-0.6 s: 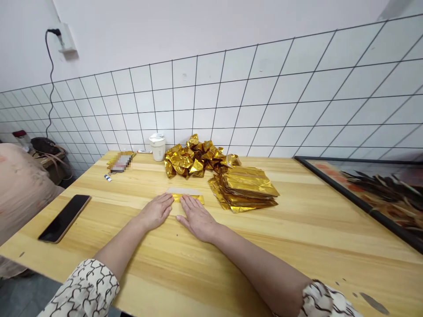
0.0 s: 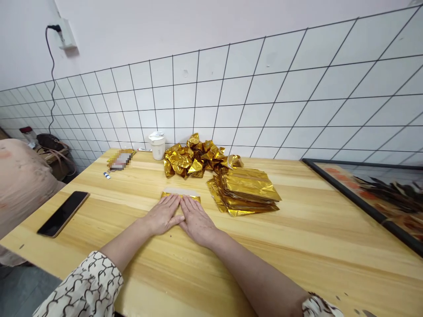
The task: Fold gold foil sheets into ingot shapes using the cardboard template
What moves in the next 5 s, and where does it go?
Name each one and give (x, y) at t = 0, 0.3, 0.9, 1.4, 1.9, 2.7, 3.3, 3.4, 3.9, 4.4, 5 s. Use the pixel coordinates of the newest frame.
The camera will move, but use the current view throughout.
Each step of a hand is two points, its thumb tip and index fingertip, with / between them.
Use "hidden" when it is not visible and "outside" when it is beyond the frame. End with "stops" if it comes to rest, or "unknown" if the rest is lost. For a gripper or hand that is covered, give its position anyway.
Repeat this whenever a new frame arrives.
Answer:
left hand: (185, 218)/(182, 198) (173, 212)/(172, 197) (176, 211)/(176, 197) (173, 208)/(176, 199) (178, 209)/(181, 204) (167, 199)/(171, 203) stops
right hand: (176, 217)/(179, 198) (173, 214)/(177, 198) (179, 211)/(184, 196) (184, 211)/(185, 201) (185, 212)/(185, 201) (180, 205)/(181, 203) (176, 205)/(176, 202) (175, 205)/(176, 203) (173, 203)/(174, 202) stops

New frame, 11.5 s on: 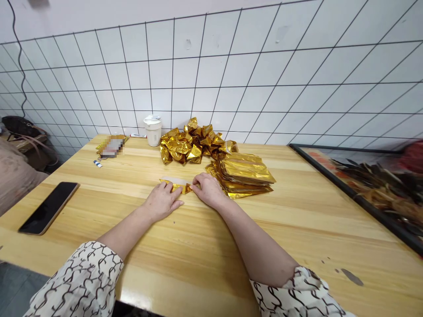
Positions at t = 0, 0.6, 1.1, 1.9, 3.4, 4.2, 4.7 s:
left hand: (182, 201)/(180, 189) (184, 207)/(184, 190) (185, 209)/(185, 192) (184, 208)/(184, 192) (173, 191)/(176, 184) (169, 188)/(168, 185) (170, 189)/(168, 184)
right hand: (191, 184)/(191, 186) (185, 188)/(188, 183) (187, 187)/(188, 183) (196, 183)/(194, 184) (186, 187)/(186, 189) (184, 189)/(185, 188) (183, 190)/(185, 188)

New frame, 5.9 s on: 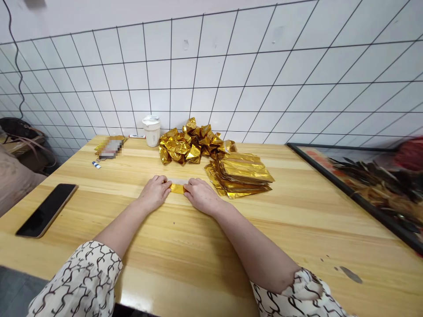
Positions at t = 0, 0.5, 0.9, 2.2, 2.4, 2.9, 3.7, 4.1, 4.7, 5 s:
left hand: (169, 188)/(172, 187) (168, 187)/(173, 185) (168, 188)/(172, 184) (165, 185)/(168, 178) (164, 184)/(168, 179) (165, 184)/(169, 180) (171, 189)/(176, 188) (172, 190)/(176, 189) (171, 189)/(171, 190) (174, 191)/(181, 192)
right hand: (184, 192)/(184, 192) (184, 188)/(181, 189) (183, 191)/(181, 187) (188, 184)/(187, 179) (188, 184)/(186, 180) (190, 186)/(186, 186) (179, 191)/(176, 187) (177, 193)/(178, 189) (181, 192)/(183, 191) (181, 192)/(183, 192)

